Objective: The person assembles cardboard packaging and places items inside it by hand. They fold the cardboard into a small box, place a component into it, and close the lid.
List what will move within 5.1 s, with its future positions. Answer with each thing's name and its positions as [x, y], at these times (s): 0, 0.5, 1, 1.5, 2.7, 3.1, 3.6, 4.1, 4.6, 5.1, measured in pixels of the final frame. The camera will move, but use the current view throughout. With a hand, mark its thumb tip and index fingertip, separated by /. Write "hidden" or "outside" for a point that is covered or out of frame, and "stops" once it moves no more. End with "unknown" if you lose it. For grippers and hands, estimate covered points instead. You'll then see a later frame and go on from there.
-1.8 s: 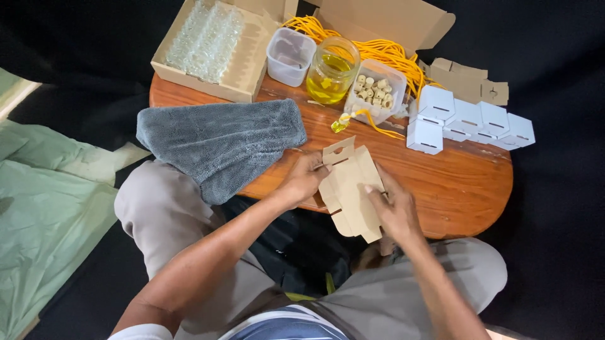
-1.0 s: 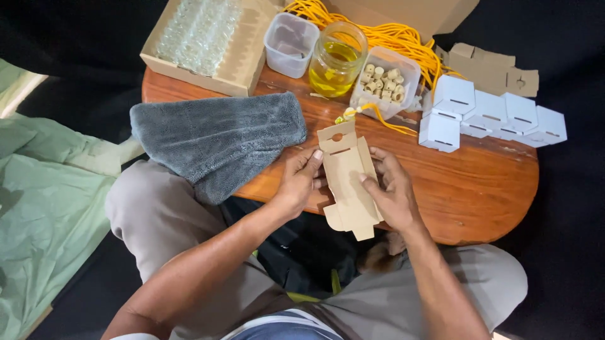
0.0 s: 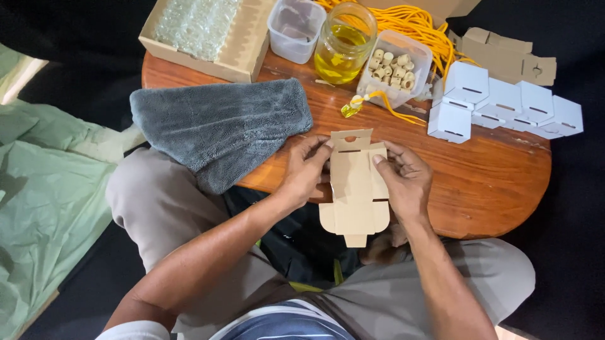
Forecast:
small foldable white and brown cardboard box: [354, 187] [354, 187] [354, 191] [359, 182] [352, 199] [351, 201] [364, 194] [366, 198] [363, 187] [360, 176]
left hand: [332, 143]/[336, 144] [332, 142]/[334, 156] [338, 143]/[335, 164] [325, 143]/[337, 130] [335, 149]/[348, 155] [342, 150]/[353, 151] [349, 158]/[356, 150] [350, 161]/[358, 154] [348, 159]/[355, 149] [352, 148]/[357, 145]
right hand: [377, 158]/[384, 141] [373, 160]/[378, 142] [368, 160]/[365, 148] [380, 149]/[380, 136] [368, 158]/[368, 152] [369, 164]/[371, 144] [382, 159]/[378, 133] [386, 158]/[378, 149] [338, 194]/[378, 131] [347, 195]/[348, 120]

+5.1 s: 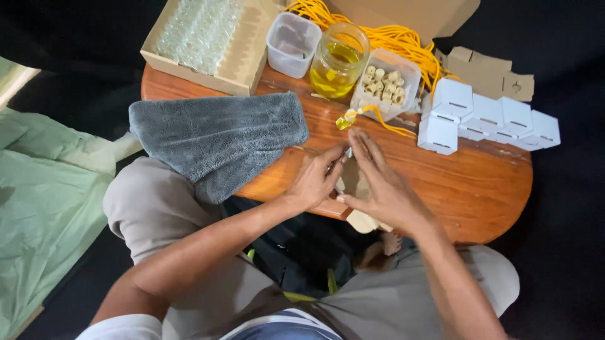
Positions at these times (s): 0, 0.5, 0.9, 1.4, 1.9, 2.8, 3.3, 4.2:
small foldable white and brown cardboard box: [355, 185] [362, 186] [363, 178] [353, 171] [350, 170] [351, 159] [356, 163] [351, 160]
small yellow-filled bottle with wooden cap and orange cord: [346, 120] [344, 120] [368, 142] [349, 160] [341, 161] stops
left hand: [347, 158]/[352, 155] [339, 159]/[345, 153] [334, 154]/[337, 147] [337, 152]/[339, 141] [345, 159]/[340, 138] [334, 146]/[335, 134] [335, 149]/[331, 134] [334, 152]/[335, 134]
right hand: [343, 204]/[344, 132] [349, 127]/[345, 111] [375, 147]/[374, 132] [355, 161]/[361, 149] [355, 166]/[345, 149] [350, 160]/[343, 159] [379, 165]/[368, 159] [349, 159]/[339, 154]

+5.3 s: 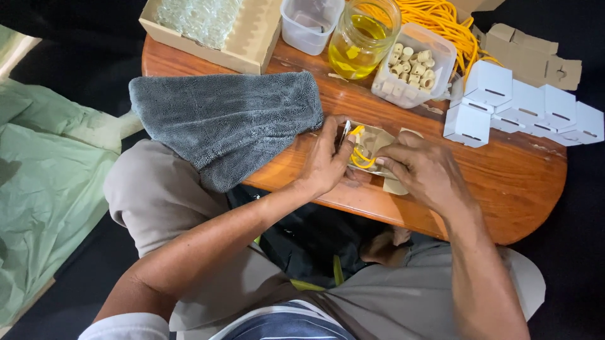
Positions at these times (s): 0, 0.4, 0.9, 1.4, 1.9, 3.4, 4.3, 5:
left hand: [344, 136]/[347, 120] [352, 140]/[352, 119] [347, 132]/[346, 119] [346, 136]/[348, 121] [346, 137]/[344, 121] [355, 144]/[357, 127] [351, 138]/[349, 121] [346, 138]/[346, 120]
right hand: [383, 159]/[376, 159] [366, 165]/[362, 163] [395, 175]/[402, 121] [370, 157]/[375, 131] [375, 152]/[369, 134] [374, 161]/[373, 157] [429, 132]/[435, 103] [375, 194]/[390, 115]

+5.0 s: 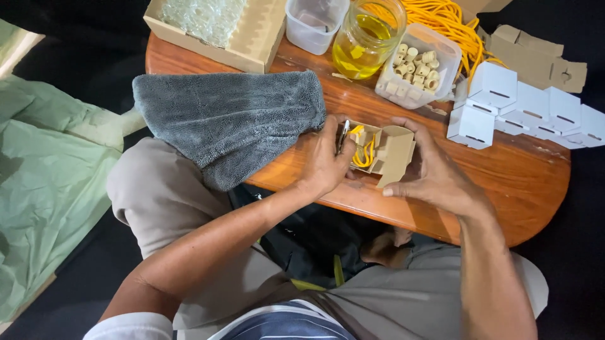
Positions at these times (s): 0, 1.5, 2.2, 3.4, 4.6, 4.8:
small foldable white and brown cardboard box: [377, 151] [365, 152] [368, 150] [365, 150] [354, 150] [354, 149]
small yellow-filled bottle with wooden cap and orange cord: [363, 150] [366, 155] [366, 154] [367, 155] [348, 160] [348, 160]
left hand: [349, 138]/[349, 120] [356, 149]/[355, 129] [358, 148]/[355, 125] [358, 150]/[356, 128] [338, 123]/[360, 126] [339, 120]/[362, 123]
right hand: [378, 195]/[393, 116] [358, 185]/[377, 126] [369, 177]/[384, 120] [361, 177]/[375, 120] [339, 171]/[346, 136] [339, 170]/[346, 136]

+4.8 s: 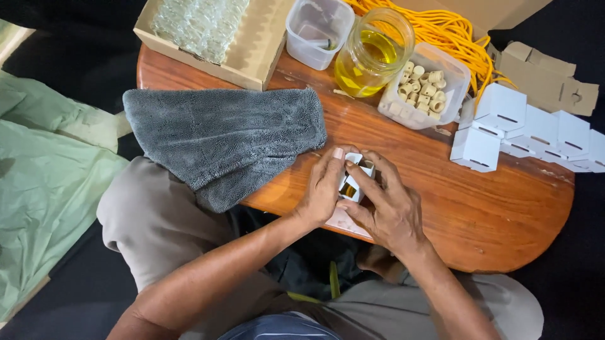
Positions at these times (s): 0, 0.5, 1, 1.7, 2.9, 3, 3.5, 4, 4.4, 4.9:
small foldable white and brown cardboard box: [355, 178] [354, 176] [357, 179] [357, 179] [357, 181] [356, 181] [359, 188] [373, 190] [372, 188] [365, 184]
left hand: [341, 148]/[364, 150] [340, 149]/[362, 150] [339, 150]/[361, 150] [340, 151]/[365, 155] [363, 165]/[369, 149] [359, 161]/[364, 159] [357, 154]/[370, 159] [362, 169]/[369, 172] [361, 168]/[373, 163] [354, 160]/[367, 174]
right hand: [339, 200]/[347, 165] [341, 201]/[348, 168] [344, 203]/[359, 161] [344, 203]/[357, 177] [341, 199]/[361, 150] [342, 200]/[357, 157] [348, 202]/[361, 172] [368, 185]/[379, 156] [373, 185]/[372, 161] [346, 212]/[375, 154]

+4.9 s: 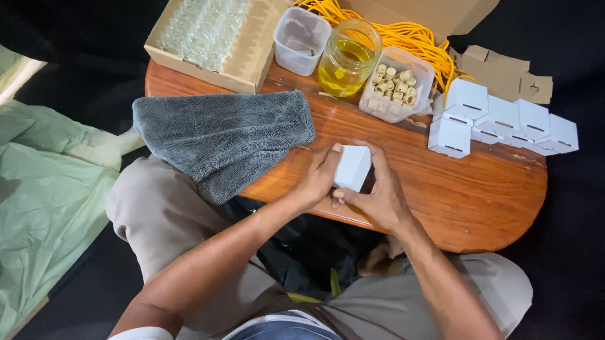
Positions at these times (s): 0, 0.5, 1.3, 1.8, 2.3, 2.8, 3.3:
small foldable white and brown cardboard box: [352, 168] [353, 172] [350, 166] [346, 166] [353, 165] [350, 162] [357, 152]
left hand: [339, 147]/[353, 161] [357, 167]/[362, 175] [349, 147]/[350, 146] [341, 142]/[347, 148] [354, 150]/[354, 155] [336, 132]/[353, 158] [356, 156]/[342, 141]
right hand: [336, 194]/[358, 140] [339, 193]/[366, 154] [343, 186]/[356, 145] [345, 189]/[351, 143] [349, 187]/[360, 145] [348, 179]/[361, 139] [362, 164]/[390, 122]

